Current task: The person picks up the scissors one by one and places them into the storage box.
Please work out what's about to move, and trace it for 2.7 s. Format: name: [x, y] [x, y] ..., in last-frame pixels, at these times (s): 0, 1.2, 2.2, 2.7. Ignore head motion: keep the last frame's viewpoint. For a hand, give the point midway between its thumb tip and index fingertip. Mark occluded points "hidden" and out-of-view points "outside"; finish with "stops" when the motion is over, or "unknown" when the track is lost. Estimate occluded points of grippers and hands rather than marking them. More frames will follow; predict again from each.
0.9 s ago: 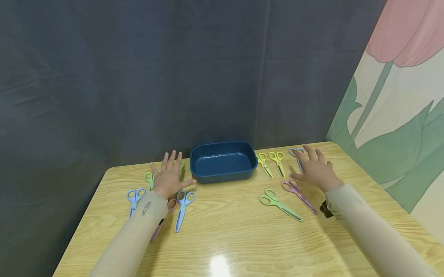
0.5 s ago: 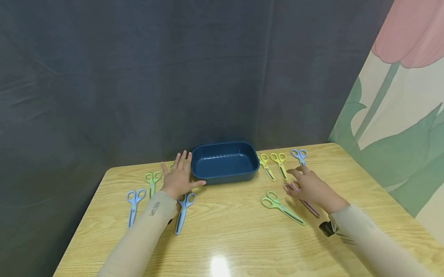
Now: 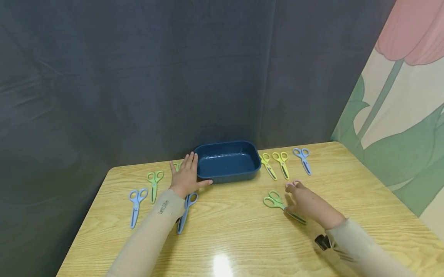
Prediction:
green scissors: [282, 206] [282, 205] [276, 178] [261, 160]
right hand: [290, 202] [291, 212] [285, 184] [269, 166]

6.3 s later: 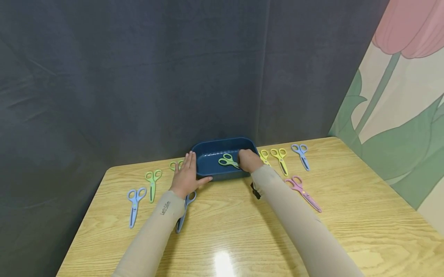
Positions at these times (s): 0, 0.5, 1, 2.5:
right hand: [245, 164] [244, 163] [243, 158] [280, 150]

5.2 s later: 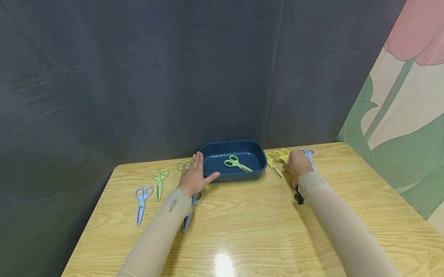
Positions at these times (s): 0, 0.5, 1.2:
yellow scissors: [286, 160] [280, 154] [269, 149]
right hand: [292, 166] [287, 162] [278, 156]

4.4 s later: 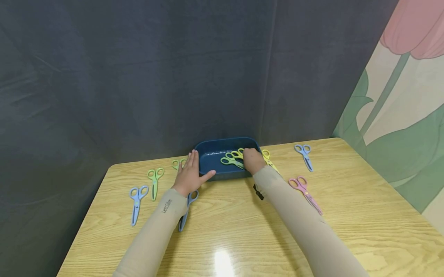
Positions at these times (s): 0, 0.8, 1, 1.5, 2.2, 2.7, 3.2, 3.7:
right hand: [251, 158] [251, 157] [251, 156] [251, 154] [266, 146] [274, 155] [276, 166] [277, 165]

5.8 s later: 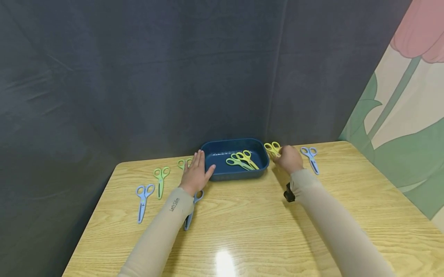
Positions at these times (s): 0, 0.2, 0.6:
yellow scissors: [277, 154] [276, 150] [269, 147]
right hand: [282, 160] [283, 156] [276, 152]

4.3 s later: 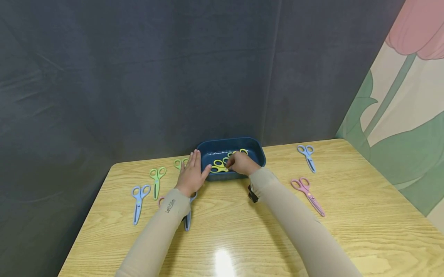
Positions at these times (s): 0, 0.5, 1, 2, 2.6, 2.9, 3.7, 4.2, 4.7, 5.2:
right hand: [232, 169] [231, 169] [235, 166] [255, 147] [280, 145] [289, 148] [310, 160] [313, 163] stops

